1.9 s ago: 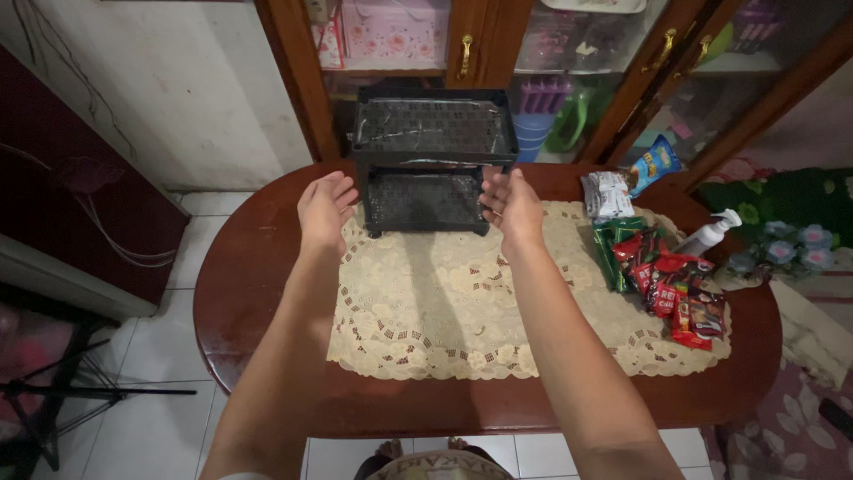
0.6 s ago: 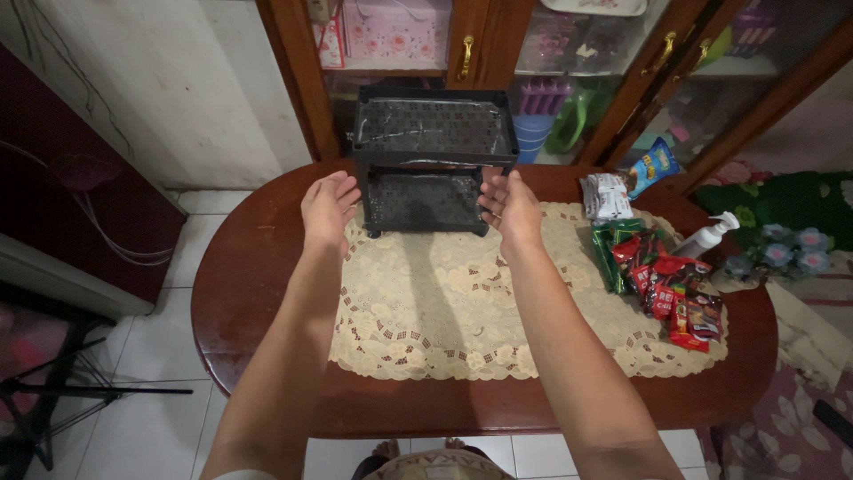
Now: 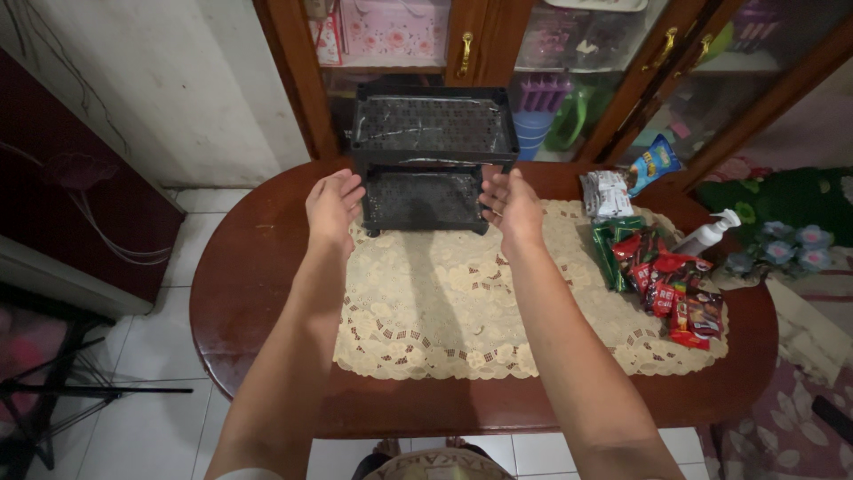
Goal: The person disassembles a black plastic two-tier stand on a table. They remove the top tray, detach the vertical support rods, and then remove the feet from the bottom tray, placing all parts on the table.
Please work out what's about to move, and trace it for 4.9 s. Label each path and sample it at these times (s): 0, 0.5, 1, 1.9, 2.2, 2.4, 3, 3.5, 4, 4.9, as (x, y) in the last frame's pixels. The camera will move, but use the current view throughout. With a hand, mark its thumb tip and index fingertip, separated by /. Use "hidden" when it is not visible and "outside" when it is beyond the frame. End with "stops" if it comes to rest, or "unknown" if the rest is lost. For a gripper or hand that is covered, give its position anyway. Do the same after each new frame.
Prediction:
black plastic top tray: (433, 124) (433, 124) (433, 124) (443, 120) (452, 121) (448, 117) (401, 117) (361, 126) (352, 121) (349, 102)
black bottom tray with rods and feet: (424, 200) (424, 200) (424, 200) (430, 195) (440, 195) (437, 193) (398, 195) (362, 200) (357, 197) (356, 216)
left hand: (337, 176)/(348, 171) (337, 176)/(349, 171) (335, 179)/(347, 173) (361, 154)/(350, 150) (381, 144)/(369, 142) (373, 146)/(362, 141) (328, 139)/(320, 128) (291, 152)/(280, 139) (280, 147)/(273, 139) (290, 111)/(251, 100)
right hand: (516, 172)/(494, 179) (519, 175)/(498, 181) (510, 182)/(492, 188) (541, 174)/(548, 171) (542, 162)/(545, 164) (536, 159)/(526, 168) (493, 159)/(481, 169) (455, 167)/(445, 176) (443, 166)/(434, 174) (438, 142)/(435, 149)

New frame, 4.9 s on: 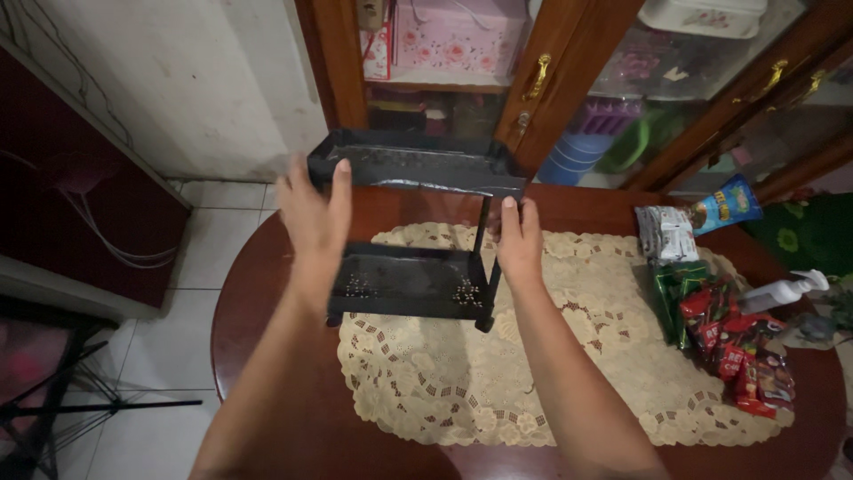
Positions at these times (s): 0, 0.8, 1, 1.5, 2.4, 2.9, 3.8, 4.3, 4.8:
black plastic top tray: (416, 163) (409, 164) (407, 164) (405, 166) (404, 163) (443, 147) (459, 153) (475, 156) (474, 159)
black bottom tray with rods and feet: (411, 281) (408, 284) (406, 284) (406, 287) (415, 295) (455, 300) (462, 298) stops
left hand: (345, 169)/(297, 153) (505, 205)/(515, 170) (504, 203)/(514, 169) (502, 204)/(513, 167) (488, 201)/(515, 159) (456, 167)/(489, 123) (448, 176)/(445, 143) (497, 180)/(492, 149) (494, 183)/(495, 151)
right hand: (508, 199)/(501, 204) (506, 202)/(495, 210) (504, 203)/(494, 209) (506, 201)/(496, 215) (509, 217)/(512, 211) (535, 198)/(539, 208) (518, 200)/(514, 212) (520, 193)/(520, 212) (518, 180)/(517, 191)

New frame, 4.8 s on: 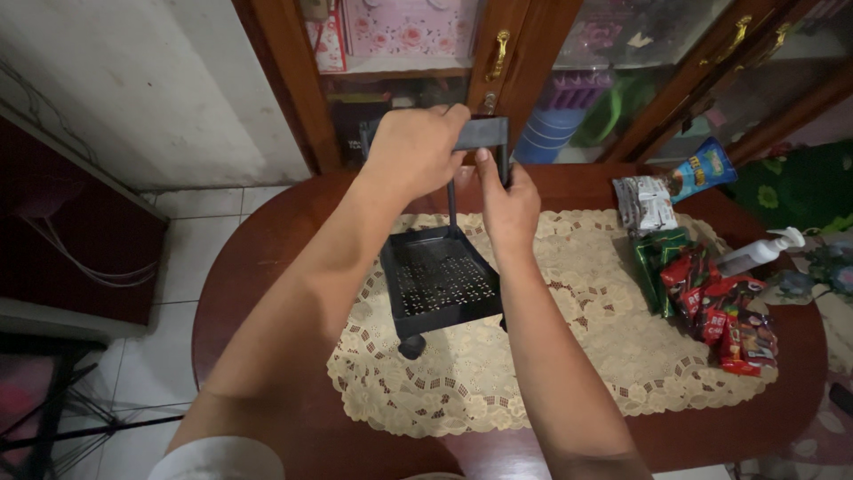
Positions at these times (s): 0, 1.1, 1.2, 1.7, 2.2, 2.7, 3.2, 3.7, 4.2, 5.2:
black plastic top tray: (437, 133) (436, 137) (435, 138) (442, 131) (424, 134) (431, 121) (451, 140) (449, 155) (421, 155) (416, 164)
black bottom tray with rods and feet: (443, 279) (444, 283) (443, 283) (434, 282) (431, 282) (437, 273) (455, 304) (439, 296) (422, 288) (430, 293)
left hand: (459, 156)/(457, 123) (463, 160)/(455, 127) (464, 157)/(458, 127) (468, 152)/(461, 120) (445, 156)/(435, 127) (431, 157)/(423, 126) (425, 169)/(408, 131) (350, 173)/(358, 141) (308, 168)/(325, 153) (479, 185)/(471, 159)
right hand: (483, 151)/(485, 164) (485, 153)/(485, 166) (486, 153)/(484, 168) (480, 159)/(479, 167) (521, 173)/(491, 189) (507, 156)/(529, 146) (542, 159)/(547, 158) (538, 189)/(538, 193) (509, 189)/(515, 192) (505, 193)/(510, 201)

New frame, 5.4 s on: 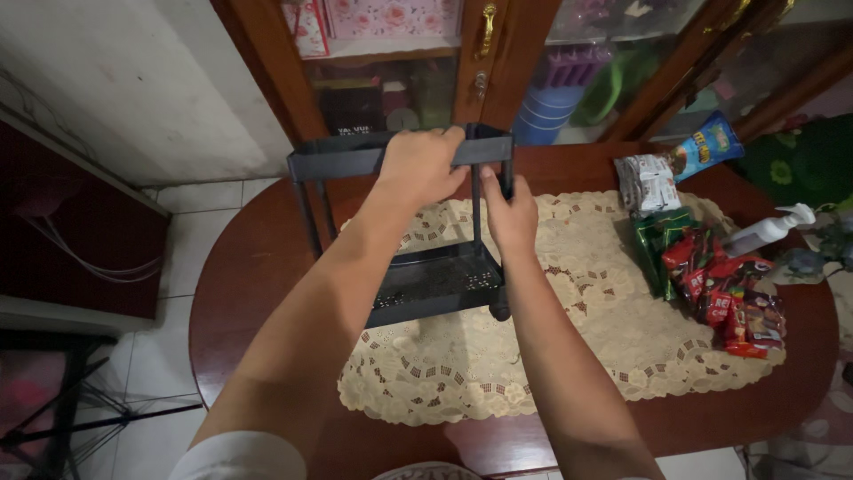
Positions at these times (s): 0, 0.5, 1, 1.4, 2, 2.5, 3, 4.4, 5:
black plastic top tray: (400, 152) (400, 153) (399, 153) (399, 152) (399, 154) (396, 155) (381, 159) (393, 118) (394, 121)
black bottom tray with rods and feet: (421, 284) (423, 284) (423, 285) (424, 284) (422, 288) (420, 290) (413, 295) (400, 299) (387, 302)
left hand: (464, 169)/(452, 147) (466, 171)/(454, 150) (467, 172)/(456, 150) (468, 174)/(455, 149) (467, 171)/(454, 148) (465, 175)/(452, 149) (449, 183)/(433, 157) (396, 126)/(373, 82) (408, 141)/(370, 110)
right hand: (486, 171)/(494, 190) (490, 169)/(495, 176) (491, 168)/(496, 176) (490, 167)/(495, 173) (496, 165)/(498, 187) (535, 177)/(504, 189) (482, 190)/(488, 177) (468, 159)/(473, 181) (451, 138)/(455, 159)

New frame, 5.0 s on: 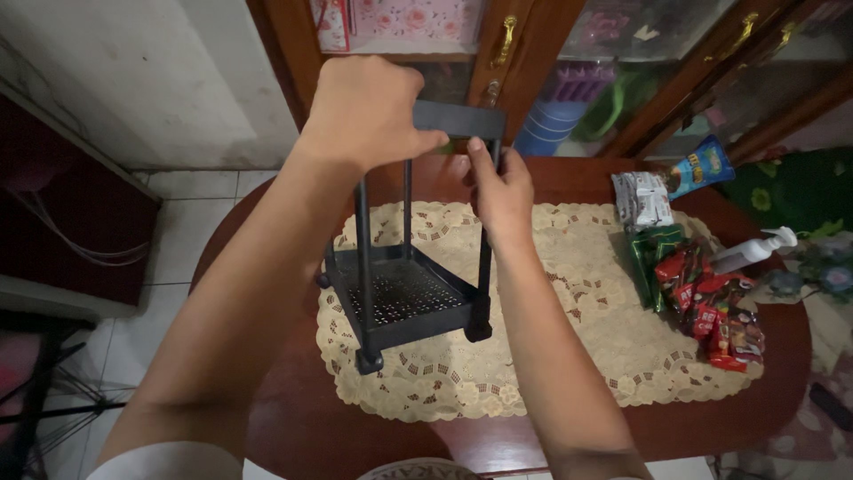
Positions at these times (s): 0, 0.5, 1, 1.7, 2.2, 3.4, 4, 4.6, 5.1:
black plastic top tray: (424, 117) (415, 118) (413, 119) (415, 119) (411, 121) (394, 69) (421, 113) (489, 114) (575, 215)
black bottom tray with rods and feet: (400, 293) (399, 293) (401, 294) (403, 294) (393, 302) (385, 256) stops
left hand: (436, 138)/(402, 105) (434, 139)/(398, 88) (435, 142)/(391, 96) (436, 140)/(399, 93) (436, 141)/(388, 117) (418, 98)/(345, 81) (435, 134)/(363, 113) (484, 162)/(404, 138) (521, 260)/(482, 201)
right hand: (474, 140)/(474, 160) (463, 138)/(466, 158) (462, 138)/(464, 161) (468, 135)/(466, 163) (452, 149)/(454, 173) (436, 216)/(433, 225) (435, 270)/(434, 276) (590, 173)/(525, 165) (637, 175)/(594, 185)

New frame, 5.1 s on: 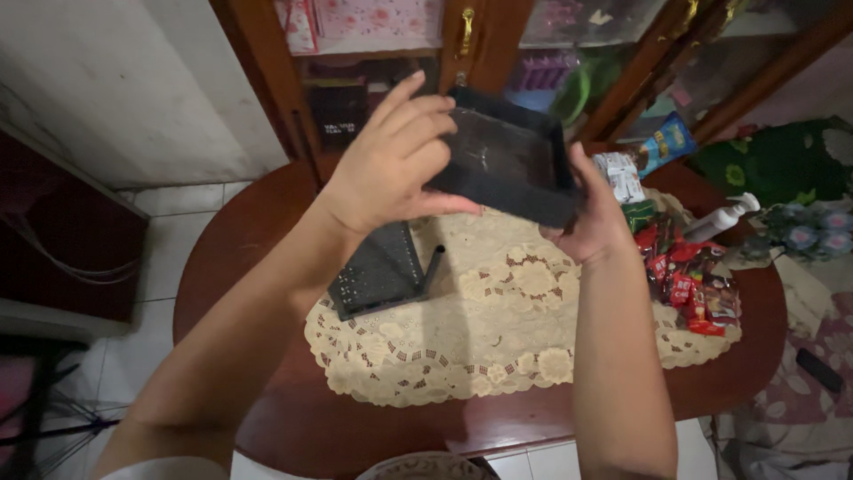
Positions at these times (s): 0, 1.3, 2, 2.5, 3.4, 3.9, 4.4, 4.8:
black plastic top tray: (500, 157) (517, 178) (510, 180) (505, 189) stops
black bottom tray with rods and feet: (377, 260) (377, 260) (377, 260) (377, 260) (377, 260) (376, 239) (376, 237) (377, 227)
left hand: (473, 218)/(431, 164) (408, 224)/(407, 233) (409, 292)/(407, 294) (419, 306)/(413, 299) (417, 304)/(399, 268) (403, 310)/(399, 290) (411, 295)/(401, 278) (400, 271)/(401, 259)
right hand: (578, 137)/(545, 153) (514, 205)/(504, 209) (506, 210)/(498, 211) (498, 221)/(494, 234) (472, 229)/(458, 235) (428, 241)/(426, 239) (422, 174)/(419, 186) (423, 116)/(422, 133)

